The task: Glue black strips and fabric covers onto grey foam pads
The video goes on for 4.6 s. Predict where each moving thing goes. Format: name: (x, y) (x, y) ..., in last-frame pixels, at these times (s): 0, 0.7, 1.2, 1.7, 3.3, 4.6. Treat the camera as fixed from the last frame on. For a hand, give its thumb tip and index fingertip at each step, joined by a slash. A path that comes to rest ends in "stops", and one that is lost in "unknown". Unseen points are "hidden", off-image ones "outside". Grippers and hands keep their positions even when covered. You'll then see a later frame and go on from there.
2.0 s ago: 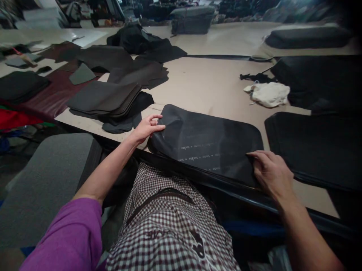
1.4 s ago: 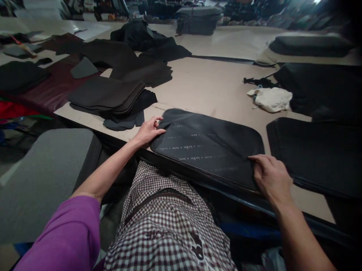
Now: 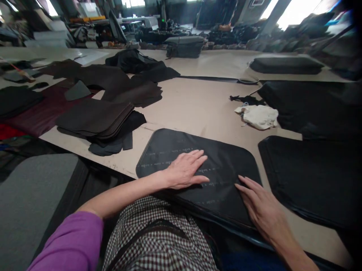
black fabric cover with printed lettering: (201, 172) (194, 169) (187, 168) (190, 168) (199, 172) hidden
plain black rounded sheet: (92, 116) (92, 116) (92, 116) (92, 116) (85, 116) (199, 167)
left hand: (205, 180)/(206, 158) (170, 150)/(166, 137) (151, 147)/(149, 141) (166, 154)/(166, 139) (118, 117)/(110, 115) (155, 146)/(151, 144)
right hand: (243, 197)/(235, 186) (249, 190)/(253, 182) (255, 187)/(259, 179) (233, 176)/(243, 166) (219, 177)/(223, 161) (252, 182)/(257, 178)

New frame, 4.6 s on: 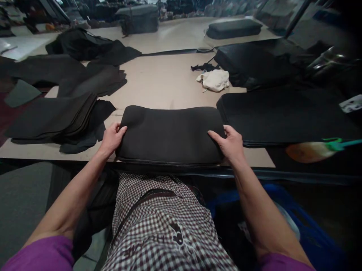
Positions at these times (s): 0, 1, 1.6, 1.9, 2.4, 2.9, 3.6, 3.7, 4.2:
glue bottle with green nozzle: (308, 151) (308, 151) (327, 152) (249, 146) (136, 137) (132, 138) (144, 109) (148, 107) (212, 106)
left hand: (128, 128)/(125, 128) (153, 151)/(159, 133) (159, 156)/(162, 140) (163, 154)/(165, 136) (166, 154)/(165, 137) stops
right hand: (209, 132)/(214, 128) (257, 148)/(265, 144) (304, 147)/(338, 147) unknown

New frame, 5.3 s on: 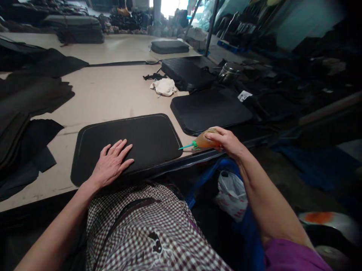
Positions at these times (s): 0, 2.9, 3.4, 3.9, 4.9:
left hand: (132, 160)/(133, 146) outside outside unknown

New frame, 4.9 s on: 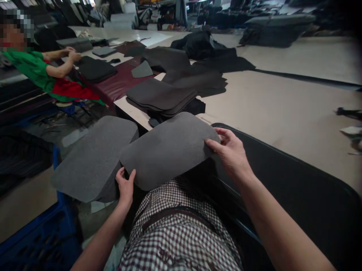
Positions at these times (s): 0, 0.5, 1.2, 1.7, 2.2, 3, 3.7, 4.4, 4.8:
grey foam pad: (169, 151) (189, 158) (290, 178) (275, 180) (269, 178) (277, 182) (271, 182) (272, 184) (260, 176)
left hand: (134, 169)/(130, 166) (140, 156)/(135, 158) (228, 150)/(226, 125) (223, 142)/(223, 128) (219, 145)/(221, 133) (230, 140)/(230, 126) (213, 148)/(218, 137) (220, 154)/(225, 140) (261, 186)/(268, 166)
right hand: (206, 140)/(211, 130) (298, 171)/(294, 133) outside outside outside unknown

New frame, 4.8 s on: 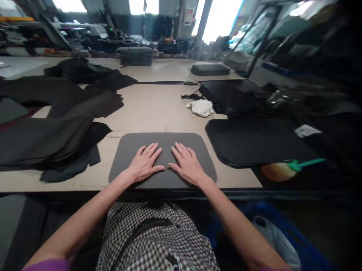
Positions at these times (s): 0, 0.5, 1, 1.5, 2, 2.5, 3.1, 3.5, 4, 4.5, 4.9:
glue bottle with green nozzle: (280, 171) (280, 171) (290, 175) (211, 167) (131, 158) (129, 156) (142, 139) (149, 130) (188, 130) (234, 136) (164, 173)
left hand: (164, 168)/(163, 150) (141, 162)/(138, 147) (142, 161)/(139, 147) (162, 170)/(159, 153) (164, 170)/(158, 155) (163, 171)/(157, 155) (161, 169)/(155, 152) (158, 165)/(152, 149) (158, 165)/(153, 149) (155, 162)/(151, 150) (130, 168)/(129, 163)
right hand: (171, 164)/(172, 149) (258, 176)/(262, 179) (270, 175)/(285, 168) unknown

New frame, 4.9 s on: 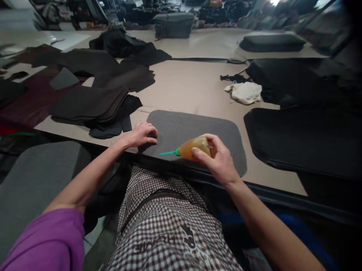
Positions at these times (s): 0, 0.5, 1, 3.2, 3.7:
glue bottle with green nozzle: (194, 148) (182, 152) (270, 173) hidden hidden
left hand: (157, 141)/(156, 136) (155, 144)/(154, 139) (155, 144)/(152, 137) (126, 111)/(130, 114) (130, 111)/(128, 115)
right hand: (194, 150)/(201, 140) (176, 155)/(185, 144) (267, 175)/(276, 164) unknown

